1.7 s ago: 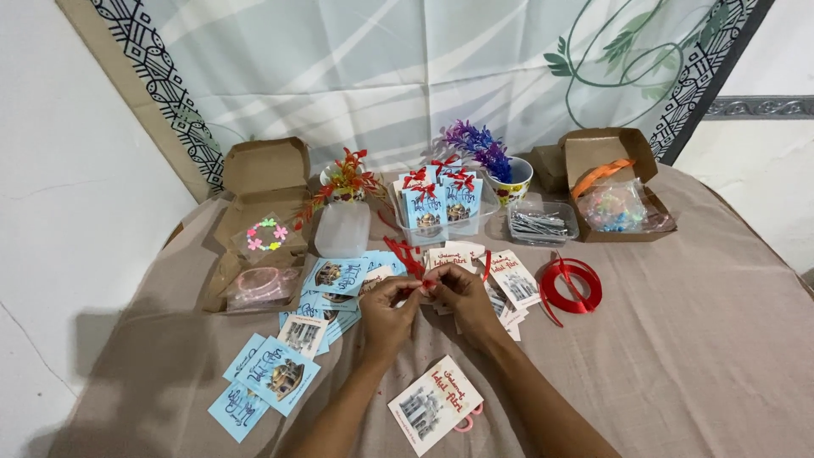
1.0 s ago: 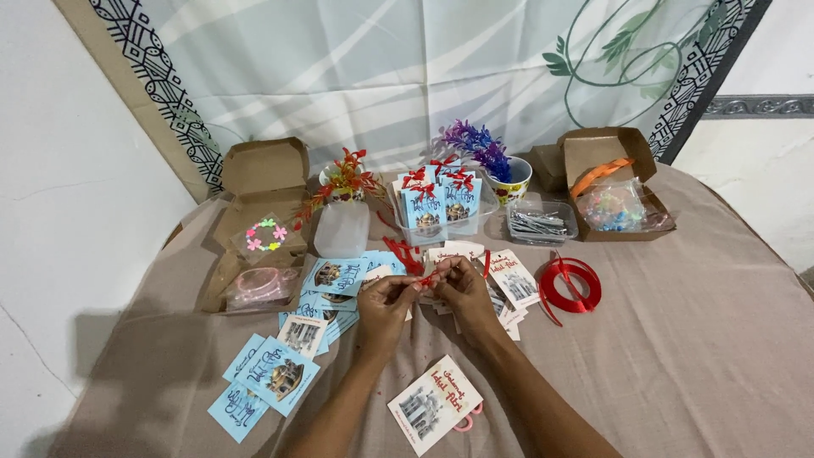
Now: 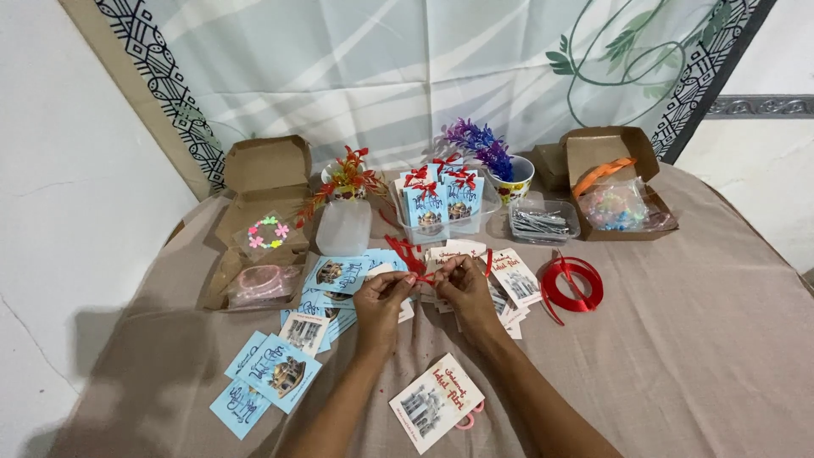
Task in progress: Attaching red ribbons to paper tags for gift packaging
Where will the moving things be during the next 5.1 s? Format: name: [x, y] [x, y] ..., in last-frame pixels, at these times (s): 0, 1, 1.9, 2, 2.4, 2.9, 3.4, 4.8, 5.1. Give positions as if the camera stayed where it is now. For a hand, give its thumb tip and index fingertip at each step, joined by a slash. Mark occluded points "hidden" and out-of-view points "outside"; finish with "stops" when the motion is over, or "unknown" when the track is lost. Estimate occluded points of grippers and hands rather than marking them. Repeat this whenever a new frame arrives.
left hand: [413, 277]/[411, 275] [416, 279]/[405, 257] [422, 279]/[420, 272] [424, 281]/[423, 273] [424, 282]/[426, 274] [423, 284]/[422, 275] stops
right hand: [434, 284]/[444, 269] [438, 283]/[446, 269] [424, 290]/[424, 275] [421, 288]/[421, 276] [422, 286]/[422, 277] [423, 287]/[423, 283] [425, 287]/[424, 285] [424, 283]/[420, 274] [431, 281]/[427, 279]

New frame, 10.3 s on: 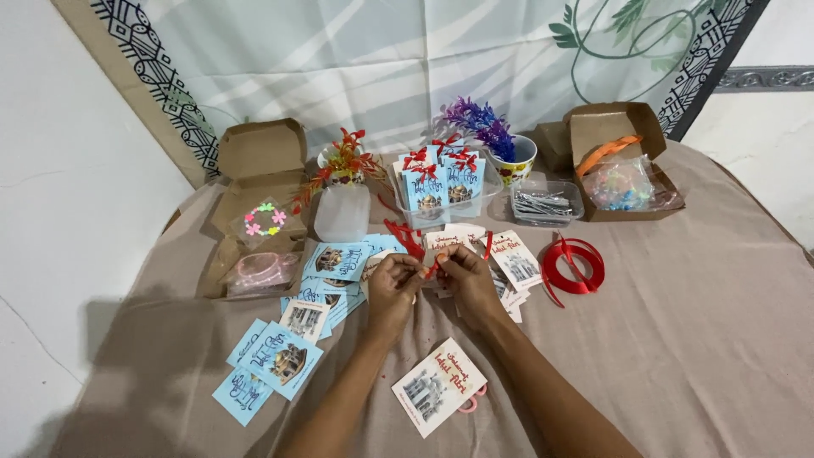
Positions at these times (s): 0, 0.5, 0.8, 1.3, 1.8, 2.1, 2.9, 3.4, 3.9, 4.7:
left hand: [425, 271]/[416, 265] [423, 272]/[412, 260] [425, 273]/[417, 255] [419, 267]/[405, 253] [419, 265]/[403, 252] [425, 270]/[408, 249] [419, 267]/[399, 247] [414, 266]/[413, 254] [417, 268]/[416, 262] [417, 267]/[414, 262]
right hand: [439, 261]/[436, 257] [430, 271]/[432, 265] [429, 269]/[433, 263] [423, 268]/[422, 255] [418, 275]/[419, 254] [424, 273]/[422, 256] [427, 270]/[429, 246] [426, 264]/[421, 244] [427, 262]/[423, 260] [423, 272]/[417, 252]

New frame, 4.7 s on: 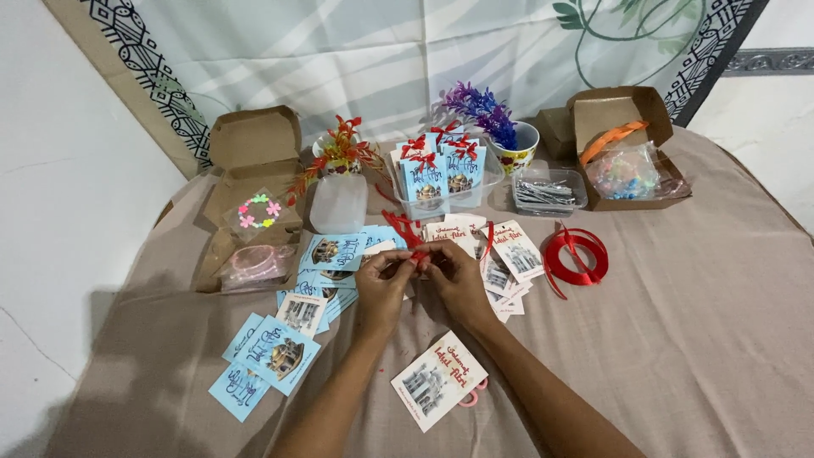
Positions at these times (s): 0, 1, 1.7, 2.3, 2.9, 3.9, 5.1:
small red ribbon bow: [420, 258] [422, 261] [422, 258] [425, 256] [424, 259] [420, 256] [432, 286]
left hand: [416, 259]/[413, 254] [421, 261]/[421, 259] [424, 264]/[413, 248] [423, 264]/[408, 237] [424, 265]/[415, 243] [408, 262]/[407, 241] [382, 276]/[369, 254]
right hand: [422, 264]/[415, 245] [427, 258]/[423, 261] [429, 254]/[427, 255] [433, 255]/[429, 254] [431, 258]/[427, 256] [438, 261]/[440, 238] [477, 246]/[471, 238]

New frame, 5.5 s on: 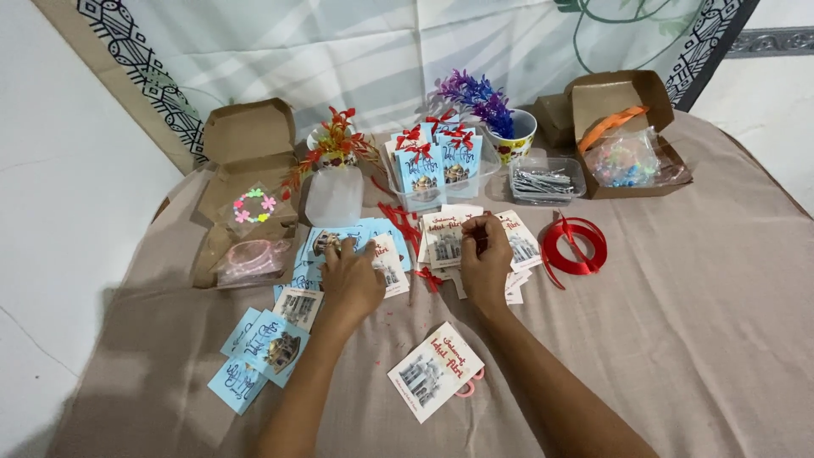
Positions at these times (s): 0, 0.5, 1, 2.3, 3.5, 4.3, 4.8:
blue Idul Fitri envelope: [331, 242] [334, 241] [347, 247] [418, 227] [362, 216] [452, 203] [453, 205]
white Idul Fitri envelope: [389, 265] [389, 265] [389, 265] [389, 265] [368, 273] [333, 254] [333, 254]
left hand: [379, 272]/[372, 248] [352, 255]/[330, 243] [342, 253]/[328, 234] [389, 235]/[386, 236] [358, 234]/[354, 241] [442, 286]/[432, 268] [443, 341]/[448, 324]
right hand: [471, 238]/[466, 230] [470, 238]/[465, 231] [470, 239]/[464, 232] [452, 230]/[444, 229] [452, 231]/[445, 221] [466, 223]/[463, 224] [468, 222]/[485, 202]

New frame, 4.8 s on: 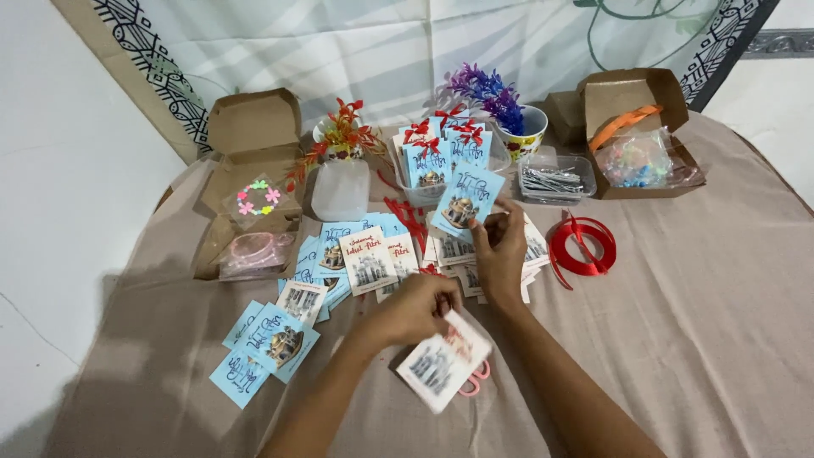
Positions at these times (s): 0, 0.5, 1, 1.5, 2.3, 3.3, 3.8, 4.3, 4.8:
white Idul Fitri envelope: [444, 361] [431, 272] [438, 274] [435, 273] [437, 280] [421, 280] [397, 280] [408, 280] [411, 277]
blue Idul Fitri envelope: [467, 201] [472, 230] [467, 222] stops
left hand: [450, 338]/[455, 322] [423, 257]/[410, 235] [430, 263]/[419, 225] [420, 256]/[418, 231] [426, 251]/[421, 239] [412, 242]/[409, 249] [385, 249]/[393, 253] [391, 255]/[396, 249] [395, 248]/[395, 244]
right hand: [477, 219]/[495, 199] [488, 215]/[494, 203] [435, 236]/[441, 216] [433, 241]/[439, 215] [437, 235]/[431, 240] [417, 252]/[416, 239] [520, 201]/[519, 187] [554, 191]/[558, 189] [562, 163]/[562, 178]

